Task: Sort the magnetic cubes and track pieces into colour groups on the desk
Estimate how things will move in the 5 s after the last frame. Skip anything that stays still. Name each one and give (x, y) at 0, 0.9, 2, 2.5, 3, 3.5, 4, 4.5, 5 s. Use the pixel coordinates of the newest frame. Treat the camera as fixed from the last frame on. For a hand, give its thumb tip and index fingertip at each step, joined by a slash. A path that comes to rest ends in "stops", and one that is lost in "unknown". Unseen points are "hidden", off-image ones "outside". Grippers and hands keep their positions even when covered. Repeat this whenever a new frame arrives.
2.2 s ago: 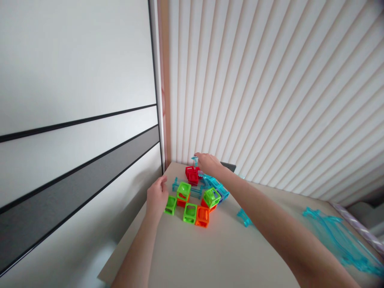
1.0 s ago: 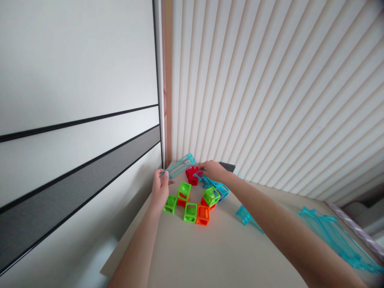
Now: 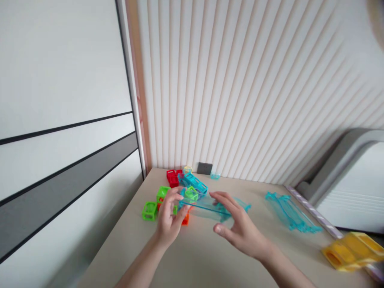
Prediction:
straight translucent teal track pieces: (204, 206) (299, 210) (245, 247) (249, 246) (242, 243) (242, 240) (241, 240) (242, 242) (248, 244)
left hand: (184, 204)/(182, 200) (249, 267)/(259, 272) (243, 237)/(244, 238) (242, 236)/(243, 230) (243, 239)/(242, 233) (246, 240)/(240, 232) (246, 242)/(240, 234) (248, 249)/(241, 238) (252, 251)/(246, 237)
right hand: (213, 225)/(210, 195) (304, 219)/(308, 211) (267, 256)/(255, 245) (271, 250)/(252, 245) (251, 252)/(245, 235) (247, 250)/(245, 235) (246, 257)/(244, 236) (250, 265)/(245, 239) (258, 266)/(250, 240)

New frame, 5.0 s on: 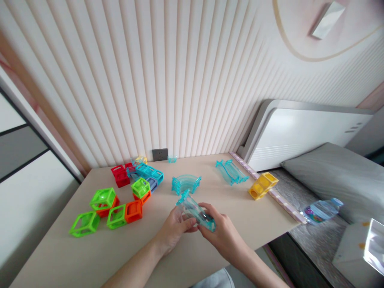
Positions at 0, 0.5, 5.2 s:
straight translucent teal track pieces: (197, 211) (233, 162) hidden
left hand: (196, 217)/(195, 206) (198, 218)/(200, 215) (198, 220)/(200, 220)
right hand: (203, 226)/(197, 208) (234, 170)/(237, 159) unknown

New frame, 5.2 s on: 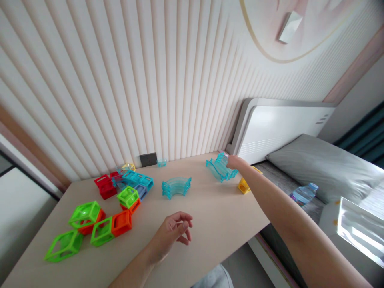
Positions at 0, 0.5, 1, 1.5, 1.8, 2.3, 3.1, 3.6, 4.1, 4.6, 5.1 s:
stack of curved teal track pieces: (176, 186) (176, 186) (176, 186) (176, 186) (176, 186) (176, 186) (176, 186) (179, 184) (192, 172) (194, 168) (193, 168)
left hand: (189, 221)/(192, 221) (189, 222)/(192, 221) (189, 221)/(193, 221) (189, 222)/(192, 221) (189, 222)/(192, 222) (189, 222)/(192, 221) (168, 200)/(152, 183) (173, 193)/(165, 180) (187, 180)/(182, 171) (189, 175)/(184, 166) (189, 176)/(183, 165)

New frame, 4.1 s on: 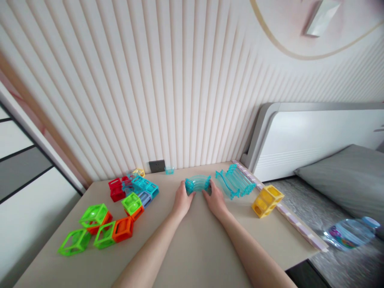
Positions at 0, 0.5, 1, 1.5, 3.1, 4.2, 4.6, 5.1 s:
curved translucent teal track piece: hidden hidden hidden hidden (155, 177) (167, 198) (171, 200) (173, 204)
left hand: (192, 191)/(188, 182) (195, 186)/(190, 175) (195, 187)/(190, 174) (188, 196)/(181, 179) (161, 216)/(166, 211) unknown
right hand: (204, 190)/(208, 179) (205, 184)/(210, 176) (204, 184)/(209, 175) (199, 200)/(195, 190) (166, 178)/(164, 176) (175, 199)/(177, 188) (167, 211)/(170, 190) (177, 210)/(171, 191)

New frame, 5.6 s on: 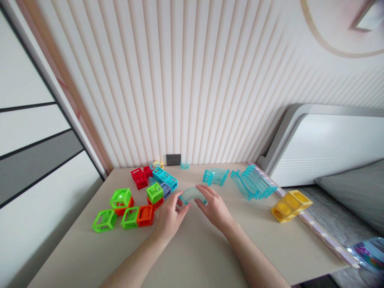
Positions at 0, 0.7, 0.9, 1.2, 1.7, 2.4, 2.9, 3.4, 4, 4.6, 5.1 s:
curved translucent teal track piece: (193, 193) (193, 186) (206, 175) (221, 164) (220, 169) stops
left hand: (189, 203)/(184, 194) (189, 199)/(181, 189) (201, 183)/(195, 175) (215, 169)/(211, 162) (215, 174)/(209, 165) (213, 173)/(208, 165) (214, 174)/(207, 165) (213, 177)/(207, 168) (211, 181)/(206, 170) (211, 180)/(207, 171) (210, 183)/(206, 170)
right hand: (198, 200)/(193, 186) (201, 192)/(204, 179) (214, 177)/(214, 167) (226, 166)/(224, 160) (225, 170)/(223, 164) (223, 171)/(225, 163) (223, 172)/(228, 163) (222, 174)/(230, 163) (220, 179)/(229, 167) (219, 179)/(222, 176) (220, 183)/(223, 175)

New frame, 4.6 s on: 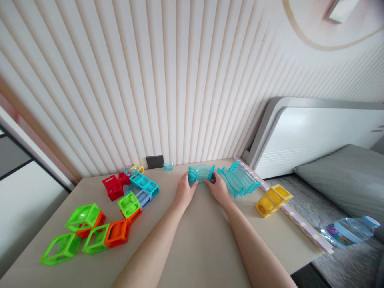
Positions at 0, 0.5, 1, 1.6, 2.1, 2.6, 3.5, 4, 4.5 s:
curved translucent teal track piece: hidden hidden hidden hidden hidden hidden (128, 184) (133, 169) (146, 163)
green magnetic cube: (129, 205) (129, 205) (129, 205) (129, 205) (129, 205) (129, 205) (136, 196) (139, 191) (138, 194)
left hand: (196, 180)/(191, 171) (195, 183)/(191, 171) (195, 183)/(190, 171) (189, 195)/(186, 180) (169, 218)/(175, 215) (163, 228)/(162, 238) (115, 199)/(121, 196) (128, 203)/(133, 189) (139, 199)/(133, 186)
right hand: (204, 178)/(207, 175) (205, 182)/(208, 174) (205, 182)/(209, 172) (208, 195)/(215, 179) (176, 213)/(166, 200) (142, 189)/(121, 194) (126, 192)/(129, 191) (147, 176)/(145, 184) (151, 170)/(147, 182)

